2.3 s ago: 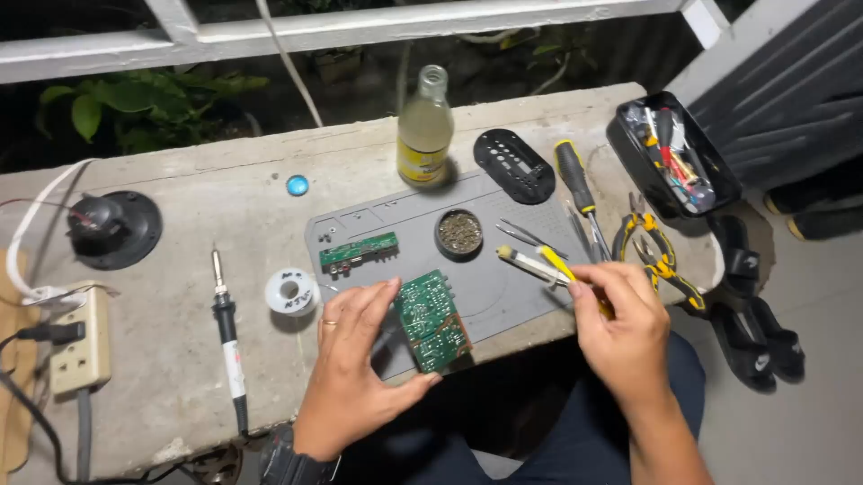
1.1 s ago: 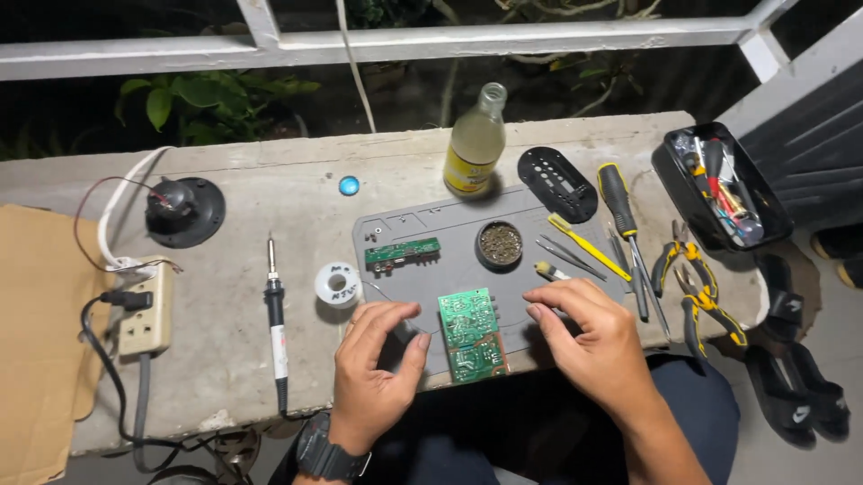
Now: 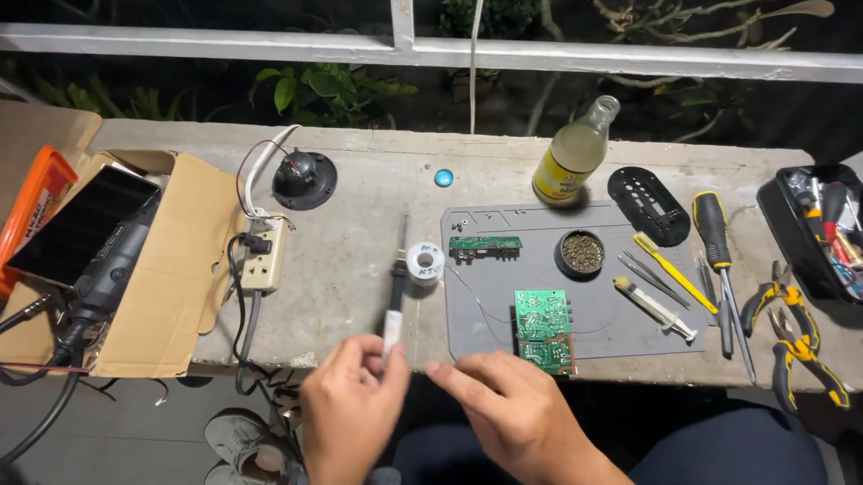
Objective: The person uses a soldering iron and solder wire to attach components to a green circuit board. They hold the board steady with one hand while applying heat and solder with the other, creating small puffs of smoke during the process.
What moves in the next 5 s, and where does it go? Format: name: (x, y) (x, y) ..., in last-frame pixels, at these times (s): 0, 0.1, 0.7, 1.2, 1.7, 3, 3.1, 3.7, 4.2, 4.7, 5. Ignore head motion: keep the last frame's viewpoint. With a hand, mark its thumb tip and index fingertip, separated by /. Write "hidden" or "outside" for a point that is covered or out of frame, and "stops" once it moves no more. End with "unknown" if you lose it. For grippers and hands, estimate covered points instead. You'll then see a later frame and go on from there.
soldering iron: (395, 303) (446, 317) (719, 322) (688, 265) (679, 263) (680, 332) (680, 333) (685, 338) (652, 360) (614, 345) (704, 347)
solder wire: (477, 302) (477, 302) (477, 302) (491, 295) (493, 296) (473, 283) (475, 283) (470, 287) (479, 289) (544, 329) (531, 317)
left hand: (396, 350)/(387, 358) (436, 372)/(431, 383) (529, 364)/(525, 363) (491, 324)/(494, 316) (490, 325)/(495, 317) (506, 318)/(510, 324) (507, 315)/(508, 323) (519, 322)/(512, 326) (531, 326)/(531, 325) (528, 337)/(526, 340) (516, 328)/(516, 330)
right hand: (464, 385)/(434, 368) (469, 381)/(437, 363) (701, 332)/(689, 312) (690, 259)/(678, 251) (677, 257)/(672, 249) (671, 334)/(687, 324) (672, 335)/(688, 326) (679, 339)/(693, 329) (612, 363)/(630, 354) (573, 356)/(589, 350) (704, 366)/(703, 335)

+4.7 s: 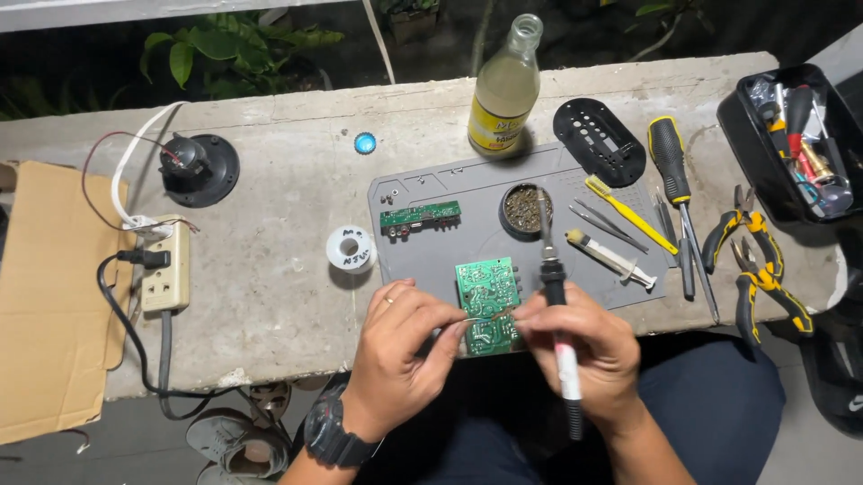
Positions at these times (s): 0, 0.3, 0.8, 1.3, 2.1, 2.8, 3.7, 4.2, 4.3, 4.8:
soldering iron: (558, 317) (658, 301) (658, 293) (659, 285) (654, 280) (627, 301) (632, 302) (632, 304) (632, 302) (607, 304)
solder wire: (472, 318) (460, 303) (493, 229) (510, 209) (487, 219) (467, 298) (473, 306) (469, 300) (468, 297) (467, 288)
left hand: (463, 322)/(462, 325) (453, 311)/(453, 313) (483, 236)/(485, 231) (503, 216)/(494, 214) (467, 227)/(466, 228) (455, 306)/(456, 311) (458, 314)/(460, 318) (458, 310)/(458, 318) (459, 305)/(459, 313) (457, 298)/(455, 306)
right hand: (517, 334)/(531, 327) (659, 323)/(657, 286) (645, 302)/(639, 270) (646, 281)/(641, 261) (654, 279)/(636, 261) (630, 290)/(621, 290) (636, 292)/(625, 294) (636, 293)/(623, 294) (637, 291)/(623, 292) (608, 294)/(601, 292)

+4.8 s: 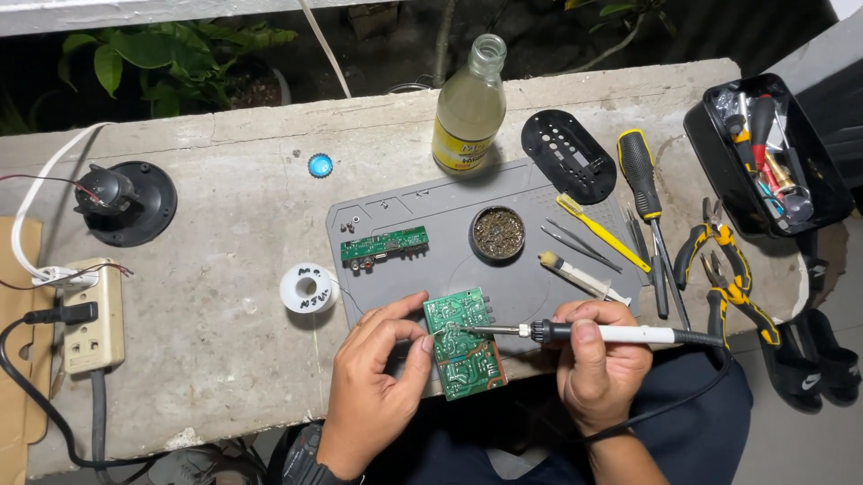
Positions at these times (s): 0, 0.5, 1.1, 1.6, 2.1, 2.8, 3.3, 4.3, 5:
left hand: (426, 338)/(425, 347) (426, 341)/(426, 347) (427, 343)/(425, 350) (426, 345)/(422, 351) (427, 345)/(421, 352) (411, 337)/(409, 335) (407, 340)/(407, 325) (415, 348)/(415, 357) (419, 351)/(418, 364)

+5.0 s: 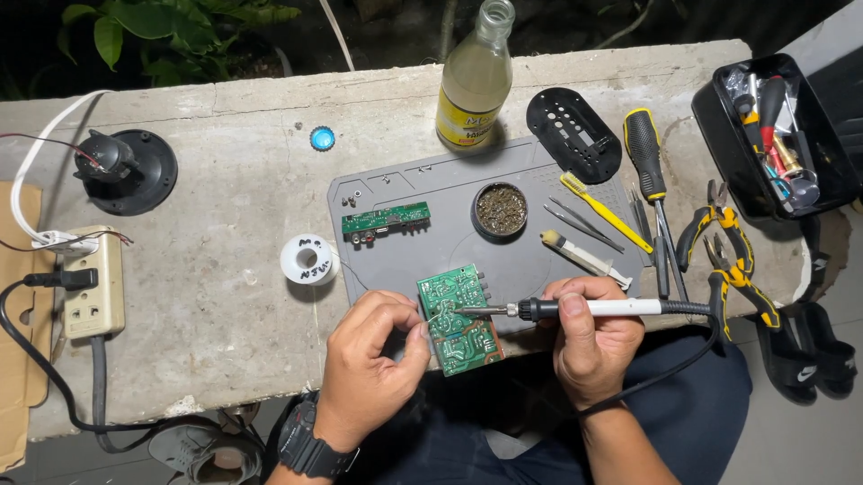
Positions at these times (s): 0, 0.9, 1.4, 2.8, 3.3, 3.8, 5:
soldering iron: (572, 309) (577, 308) (572, 310) (571, 307) (589, 314) (577, 321) (575, 321)
right hand: (572, 295)/(563, 297) (579, 295)/(570, 294) (572, 295)/(563, 297) (570, 294)/(562, 296) (591, 302)/(579, 300) (578, 311)/(569, 309) (575, 309)/(567, 308)

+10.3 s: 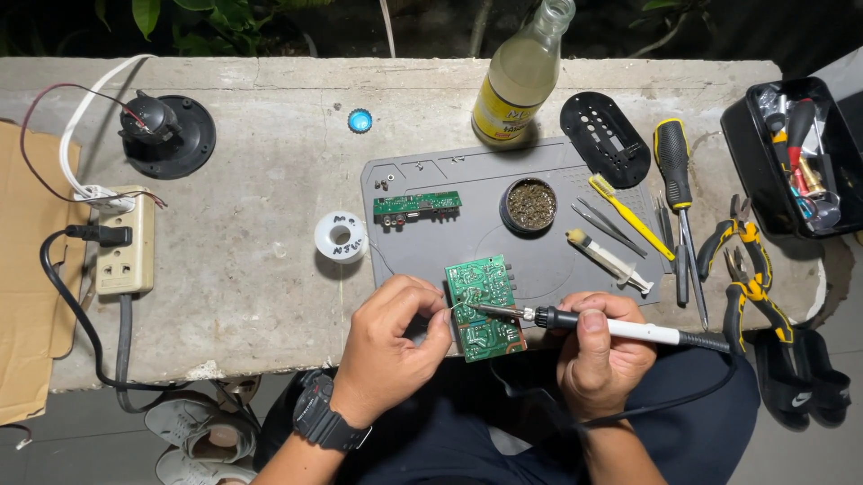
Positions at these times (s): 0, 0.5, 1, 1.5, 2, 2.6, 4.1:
soldering iron: (589, 323) (589, 323) (614, 297) (608, 286) (599, 295) stops
left hand: (439, 311)/(438, 321) (440, 306)/(438, 316) (442, 304)/(443, 306) (427, 303)/(433, 302) (429, 303)/(429, 303) (438, 306)/(436, 308) (440, 306)/(439, 308)
right hand: (592, 315)/(584, 312) (590, 314)/(582, 311) (621, 281)/(604, 289) (610, 272)/(594, 279) (601, 279)/(588, 289) (591, 284)/(578, 288) (595, 282)/(580, 288)

